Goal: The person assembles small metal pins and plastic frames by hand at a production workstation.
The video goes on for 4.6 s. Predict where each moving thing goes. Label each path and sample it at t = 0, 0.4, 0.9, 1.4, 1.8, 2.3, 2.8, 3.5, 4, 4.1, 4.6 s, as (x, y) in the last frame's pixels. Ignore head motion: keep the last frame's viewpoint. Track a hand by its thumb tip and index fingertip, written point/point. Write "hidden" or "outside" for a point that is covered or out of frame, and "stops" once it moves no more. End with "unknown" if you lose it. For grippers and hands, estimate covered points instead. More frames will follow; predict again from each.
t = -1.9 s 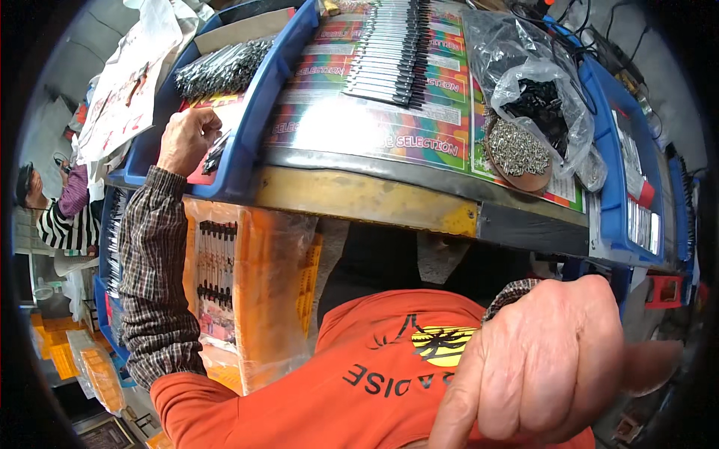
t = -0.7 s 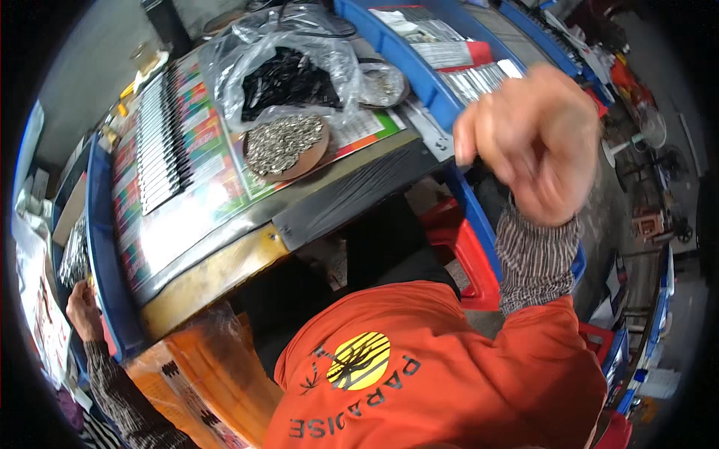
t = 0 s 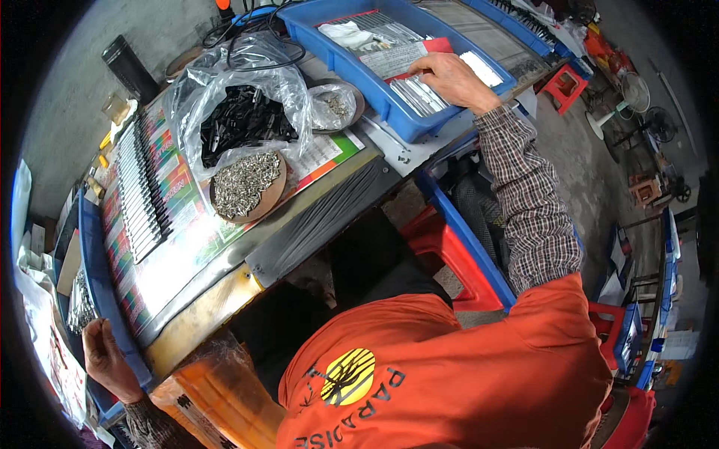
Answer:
silver metal compass leg with dark fitting: (99, 319) (121, 298) (163, 303) (215, 284) (246, 292) (262, 300) (265, 300) (265, 298) (265, 295) (264, 296) (289, 334)
silver metal compass leg: hidden hidden (419, 76) (387, 119) (291, 281) (270, 299) (277, 299) (277, 297) (275, 296) (277, 294) (286, 325)
left hand: (103, 327)/(101, 322) (127, 311)/(123, 301) (165, 308)/(162, 311) (223, 303)/(219, 295) (255, 309)/(248, 299) (263, 306)/(261, 298) (267, 308)/(268, 294) (268, 305)/(272, 298) (268, 301)/(273, 295) (267, 300)/(273, 296) (284, 320)/(287, 317)
right hand: (424, 73)/(415, 70) (417, 82)/(405, 74) (420, 77)/(420, 69) (376, 123)/(385, 116) (295, 292)/(267, 271) (277, 317)/(250, 280) (283, 313)/(257, 278) (280, 311)/(254, 279) (278, 311)/(253, 276) (280, 310)/(256, 278) (276, 303)/(263, 296)

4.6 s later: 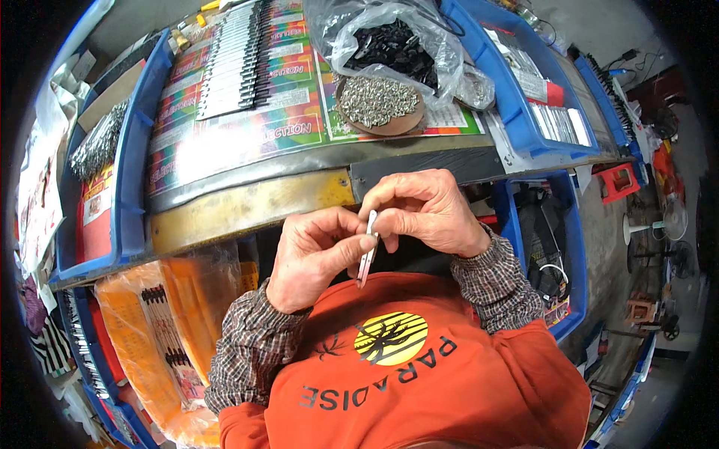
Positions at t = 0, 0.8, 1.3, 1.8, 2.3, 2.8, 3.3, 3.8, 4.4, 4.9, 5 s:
silver metal compass leg with dark fitting: (364, 258) (351, 203) (322, 196) (324, 195) (320, 201) (345, 212) (349, 230) (356, 242) (359, 257) hidden hidden
silver metal compass leg: (370, 247) (357, 202) (328, 197) (330, 196) (326, 203) (348, 215) (353, 232) (360, 244) (361, 258) hidden hidden
black plastic compass head: hidden hidden hidden hidden (414, 34) (404, 162) (382, 203) (379, 225) (377, 248) (375, 254) (376, 254)
left hand: (370, 241)/(371, 240) (357, 209)/(354, 198) (324, 204)/(321, 194) (323, 200)/(322, 192) (323, 208)/(320, 198) (348, 218)/(347, 206) (353, 233)/(354, 223) (356, 247)/(358, 235) (361, 262)/(362, 250) (358, 266)/(359, 256) (360, 266)/(360, 257)
right hand: (376, 219)/(361, 207) (370, 194)/(367, 185) (427, 53)/(421, 46) (408, 42)/(412, 45) (423, 47)/(421, 41) (411, 170)/(399, 149) (390, 205)/(378, 188) (385, 225)/(373, 216) (381, 255)/(372, 241) stops

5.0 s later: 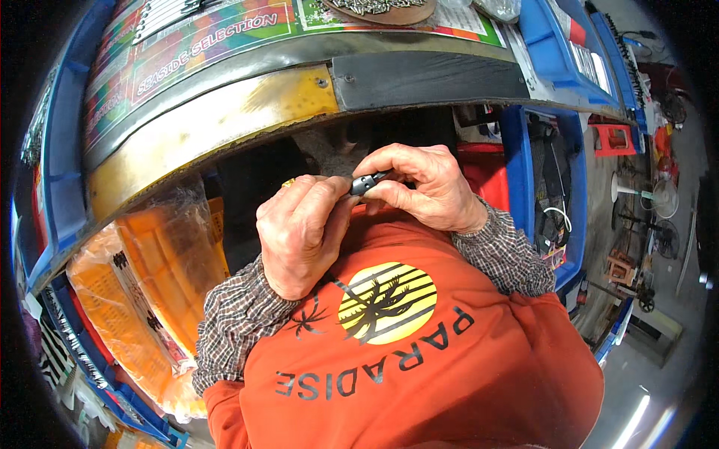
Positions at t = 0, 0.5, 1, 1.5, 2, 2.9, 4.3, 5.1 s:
black plastic compass head: (365, 183) (366, 184) (365, 173) (367, 150) (328, 124) (327, 128) (345, 138) (349, 147)
small silver pin: hidden hidden hidden hidden hidden hidden (379, 98) (353, 139)
left hand: (344, 198)/(345, 188) (345, 195)/(344, 183) (343, 188)/(342, 173) (343, 168)/(343, 148) (302, 146)/(298, 130) (302, 148)/(298, 134) (324, 160)/(320, 141) (334, 167)/(331, 149)
right hand: (369, 189)/(362, 173) (367, 189)/(362, 174) (368, 179)/(360, 165) (375, 156)/(366, 130) (401, 38)/(410, 8) (394, 34)/(403, 14) (389, 103)/(392, 88) (367, 136)/(364, 129)

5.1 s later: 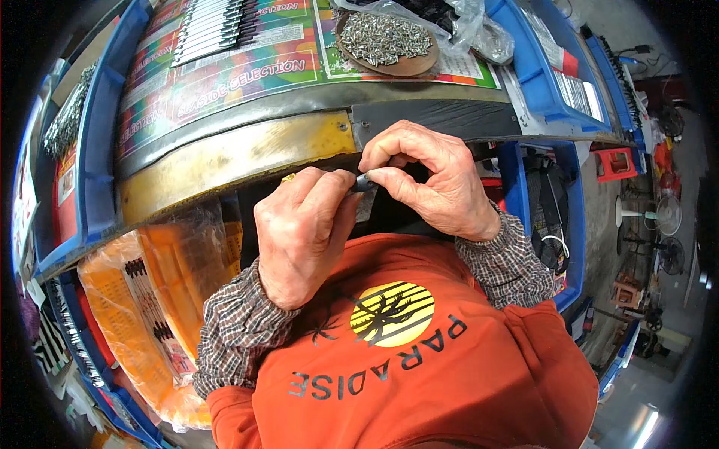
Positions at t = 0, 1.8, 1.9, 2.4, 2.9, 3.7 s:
right hand: (378, 173)/(376, 167) (375, 183)/(371, 172) (376, 182)/(372, 169) (377, 182)/(373, 166) (378, 181)/(376, 172) (369, 184)/(361, 184)

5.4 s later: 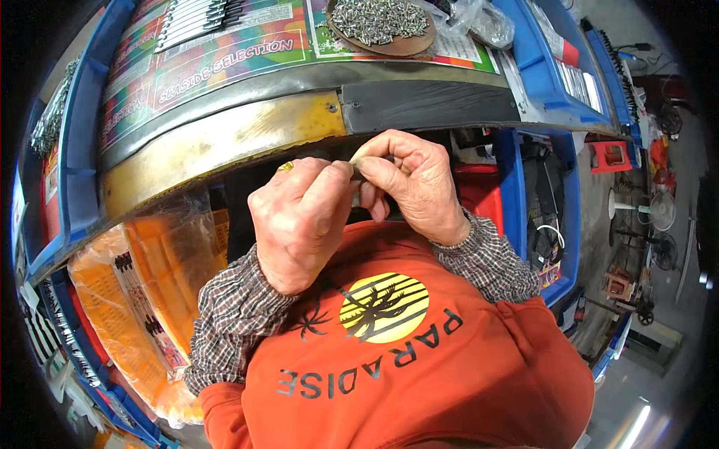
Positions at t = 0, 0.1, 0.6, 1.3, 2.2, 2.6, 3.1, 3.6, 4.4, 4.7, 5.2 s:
black plastic compass head: (357, 173) (359, 170) (350, 153) (341, 147) (346, 155) (352, 157) (350, 162) (351, 160) (353, 163) (352, 164) (358, 164)
small silver pin: hidden hidden hidden hidden (398, 65) (364, 154) (358, 160) hidden hidden hidden (355, 165)
left hand: (341, 186)/(346, 172) (342, 185)/(347, 170) (326, 172)/(327, 155) (319, 165)/(321, 151) (324, 175)/(321, 159) (334, 178)/(332, 161) (336, 178)/(335, 161) (334, 176)/(338, 158) (343, 181)/(347, 159) (342, 175)/(344, 157) (340, 179)/(342, 164)
right hand: (361, 158)/(355, 168) (367, 157)/(358, 164) (423, 73)/(425, 56) (399, 69)/(415, 43) (405, 67)/(409, 62) (373, 153)/(380, 144) (367, 162)/(376, 151) (372, 172)/(367, 155) (354, 156)/(349, 158) (352, 156)/(348, 156) (367, 150)/(352, 159)

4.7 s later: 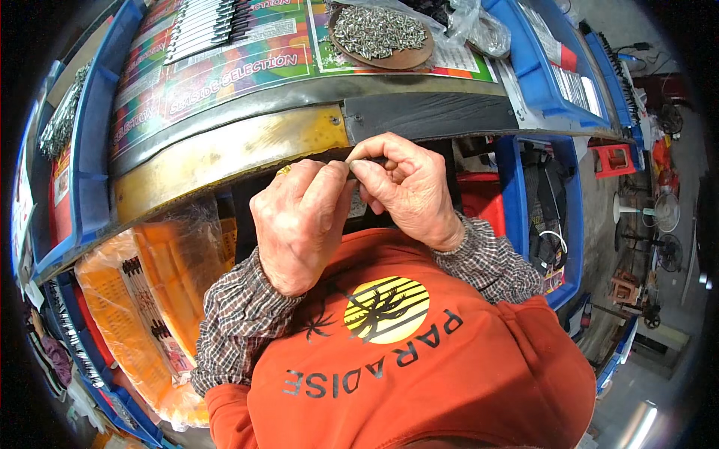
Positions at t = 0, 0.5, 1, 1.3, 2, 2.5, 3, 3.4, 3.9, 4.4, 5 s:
black plastic compass head: (352, 174) (358, 174) (351, 170) (322, 130) outside outside outside outside outside outside hidden
left hand: (342, 185)/(344, 167) (341, 189)/(341, 174) (340, 186)/(341, 168) (301, 145)/(297, 135) outside outside outside outside outside outside (78, 53)/(80, 48)
right hand: (352, 167)/(348, 167) (365, 161)/(352, 169) (353, 162)/(351, 162) (377, 134)/(382, 103) (394, 107)/(388, 98) (394, 137)/(395, 111) (397, 156)/(394, 125) (402, 161)/(396, 132) (400, 164)/(395, 132) (396, 145)/(397, 123) (407, 117)/(405, 107)

